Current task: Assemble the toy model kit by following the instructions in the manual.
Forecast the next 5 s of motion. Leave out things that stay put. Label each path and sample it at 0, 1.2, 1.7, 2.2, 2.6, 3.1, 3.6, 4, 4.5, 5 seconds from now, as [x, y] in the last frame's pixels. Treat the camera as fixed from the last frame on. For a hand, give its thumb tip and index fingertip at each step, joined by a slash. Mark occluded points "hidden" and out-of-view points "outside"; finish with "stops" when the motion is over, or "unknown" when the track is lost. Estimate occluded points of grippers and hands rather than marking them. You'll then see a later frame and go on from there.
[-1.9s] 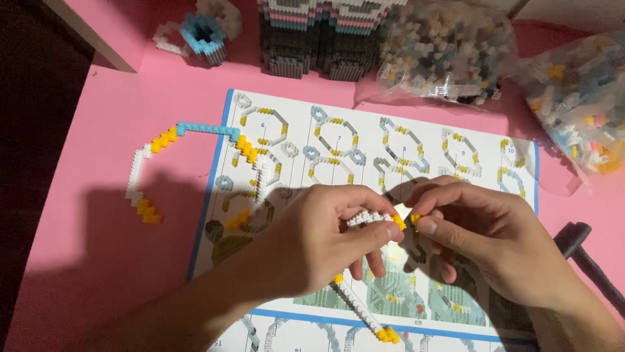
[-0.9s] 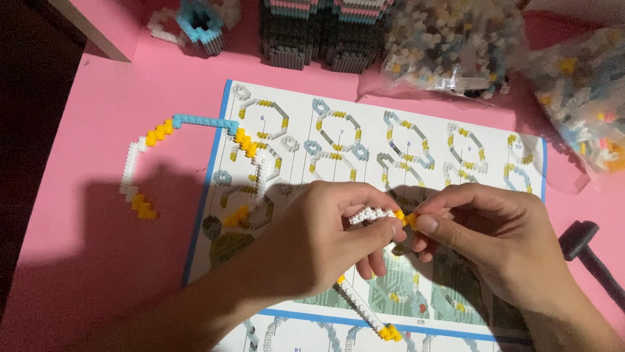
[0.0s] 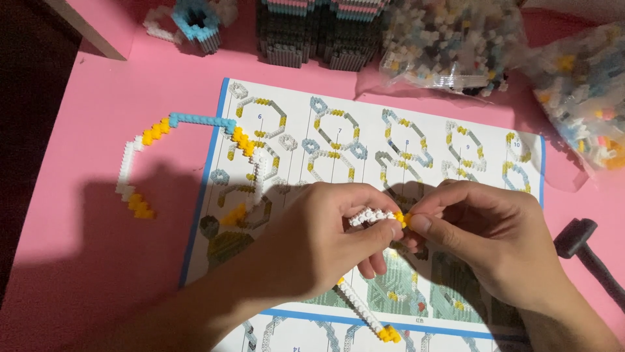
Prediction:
white and yellow block chain: [359, 219] [368, 251] [368, 253] [359, 236] [349, 232] [338, 217] [338, 222] stops
small yellow block: [407, 220] [437, 280] [437, 280] [424, 252] [414, 247] [401, 225] [401, 227] [401, 230] [402, 232] [404, 235]
small yellow block: hidden hidden hidden hidden hidden [421, 208] [412, 220] [418, 220] [425, 226] [426, 222]
left hand: [396, 227]/[402, 231] [426, 273]/[424, 280] [427, 273]/[421, 280] [413, 248]/[416, 257] [406, 243]/[406, 256] [393, 220]/[394, 233] [391, 227]/[398, 234] [394, 228]/[398, 239] stops
right hand: [418, 226]/[417, 224] [604, 129]/[618, 112] [608, 131]/[597, 118] unknown

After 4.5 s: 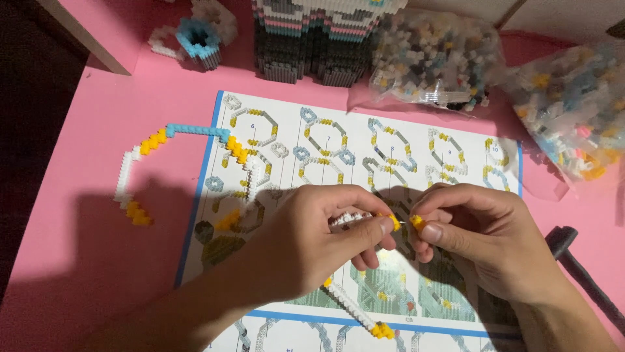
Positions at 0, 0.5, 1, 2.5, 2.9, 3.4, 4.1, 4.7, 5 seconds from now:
small yellow block: [417, 222] [418, 218] [430, 202] [481, 241] [493, 243] [492, 240] [434, 207] [424, 206] [420, 212]
right hand: [425, 231]/[417, 218] [431, 226]/[415, 208] [438, 219]/[425, 196] [494, 237]/[469, 232] [511, 226]/[474, 238] [504, 230]/[475, 222] [439, 219]/[422, 197] [436, 221]/[424, 192] [428, 223]/[422, 212]

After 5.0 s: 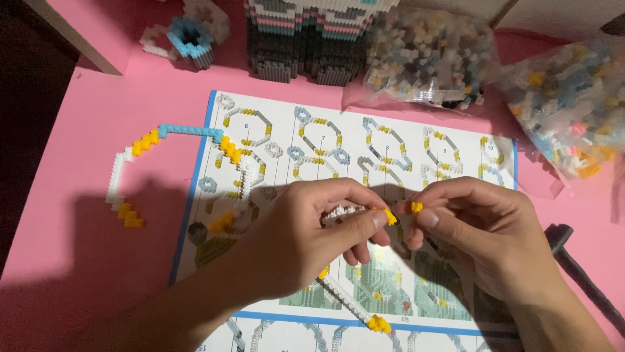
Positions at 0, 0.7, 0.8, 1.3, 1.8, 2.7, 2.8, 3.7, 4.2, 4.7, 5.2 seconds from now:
white and yellow block chain: [332, 213] [326, 220] [327, 223] [329, 224] [330, 227] [332, 229] [333, 230] [333, 231] [335, 226] [331, 229] [331, 232]
small yellow block: [392, 220] [380, 234] [379, 237] [377, 238] hidden hidden hidden hidden hidden hidden hidden
small yellow block: [416, 207] [394, 231] [391, 234] [387, 238] stops
left hand: [381, 216]/[389, 227] [373, 228]/[378, 241] [373, 231]/[375, 246] [372, 234]/[372, 249] [375, 237]/[375, 248] [376, 240]/[377, 252] [377, 240]/[377, 253] [380, 240]/[379, 248] [384, 237]/[380, 245] [374, 243]/[380, 250] [375, 245]/[381, 254]
right hand: [423, 218]/[417, 207] [403, 237]/[395, 224] [399, 240]/[393, 227] [398, 244]/[392, 239] [395, 245]/[388, 243] [392, 246]/[388, 243] [392, 247]/[388, 243] [392, 245]/[391, 245] stops

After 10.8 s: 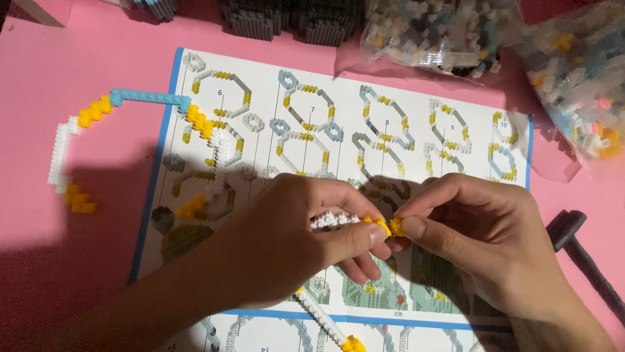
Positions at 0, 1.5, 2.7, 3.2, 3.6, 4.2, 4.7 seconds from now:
white and yellow block chain: [322, 222] [330, 222] [330, 228] stops
right hand: [407, 227]/[402, 224] [405, 233]/[404, 228] [403, 235]/[401, 232] [401, 237]/[397, 234] [400, 238]/[398, 234] [402, 235]/[400, 230] [409, 231]/[430, 223]

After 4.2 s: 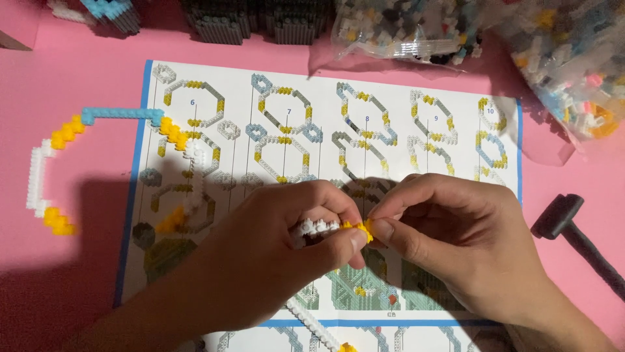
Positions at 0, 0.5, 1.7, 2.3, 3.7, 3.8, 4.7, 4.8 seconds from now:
small yellow block: [368, 226] [375, 223] [374, 231] [374, 232] [376, 235] stops
right hand: [378, 229]/[377, 225] [384, 225]/[403, 216] [383, 231]/[402, 228] [382, 232]/[403, 229] [383, 237]/[405, 232] stops

